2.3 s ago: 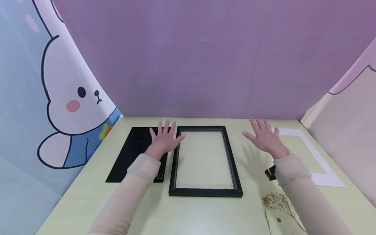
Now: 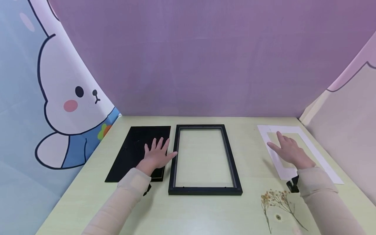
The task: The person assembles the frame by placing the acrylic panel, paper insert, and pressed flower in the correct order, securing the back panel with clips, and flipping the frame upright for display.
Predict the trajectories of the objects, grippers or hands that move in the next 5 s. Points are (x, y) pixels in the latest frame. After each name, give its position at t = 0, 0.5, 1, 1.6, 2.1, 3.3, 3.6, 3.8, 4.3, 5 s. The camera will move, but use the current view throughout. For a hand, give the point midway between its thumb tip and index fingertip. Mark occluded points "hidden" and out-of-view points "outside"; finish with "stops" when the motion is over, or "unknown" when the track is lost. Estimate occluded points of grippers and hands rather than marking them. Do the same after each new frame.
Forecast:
right hand: (273, 137) (275, 139) (276, 141) (277, 144) unknown

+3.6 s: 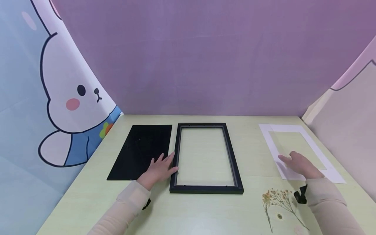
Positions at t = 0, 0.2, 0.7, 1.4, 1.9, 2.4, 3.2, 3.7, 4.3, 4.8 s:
clear acrylic panel: (261, 149) (261, 149) (261, 149) (261, 148) (261, 147) (261, 147) (264, 147) (265, 146) (258, 146) (247, 146)
right hand: (284, 156) (285, 157) (285, 162) (288, 167) (286, 162) (288, 157) (301, 157) (302, 155) (293, 153) (281, 151)

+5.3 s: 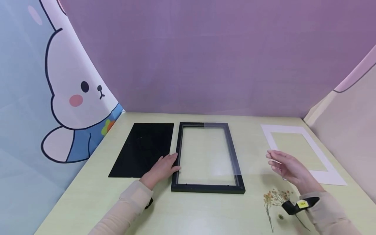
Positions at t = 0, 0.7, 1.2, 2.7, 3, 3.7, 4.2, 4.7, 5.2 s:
clear acrylic panel: (235, 148) (217, 149) (212, 150) (208, 151) (207, 151) stops
right hand: (270, 154) (253, 158) (245, 159) (236, 161) (236, 161) (237, 161) (236, 160) stops

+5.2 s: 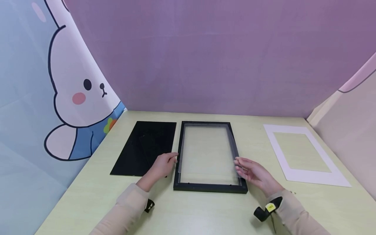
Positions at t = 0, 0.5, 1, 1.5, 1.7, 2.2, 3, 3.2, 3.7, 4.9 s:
left hand: (175, 156) (180, 159) (181, 162) stops
right hand: (237, 160) (236, 161) (238, 161) (240, 162) (239, 165) (238, 165) (240, 164) (240, 165) (244, 163) (276, 157)

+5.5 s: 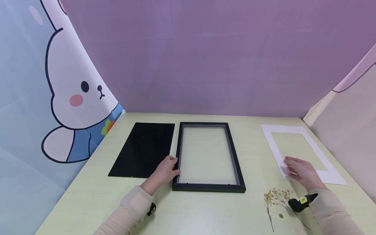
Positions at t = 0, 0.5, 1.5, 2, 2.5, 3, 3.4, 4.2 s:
right hand: (283, 160) (286, 165) (287, 169) (286, 171) (283, 172) stops

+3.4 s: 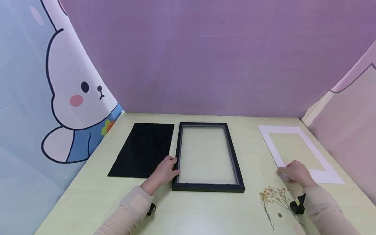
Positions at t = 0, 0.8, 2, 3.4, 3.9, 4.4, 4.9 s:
white paper mat insert: (294, 151) (293, 151) (296, 152) (291, 149) (291, 148) (291, 147) (284, 141)
right hand: (283, 174) (282, 173) (282, 171) (282, 172) (282, 169) (282, 162) (275, 160)

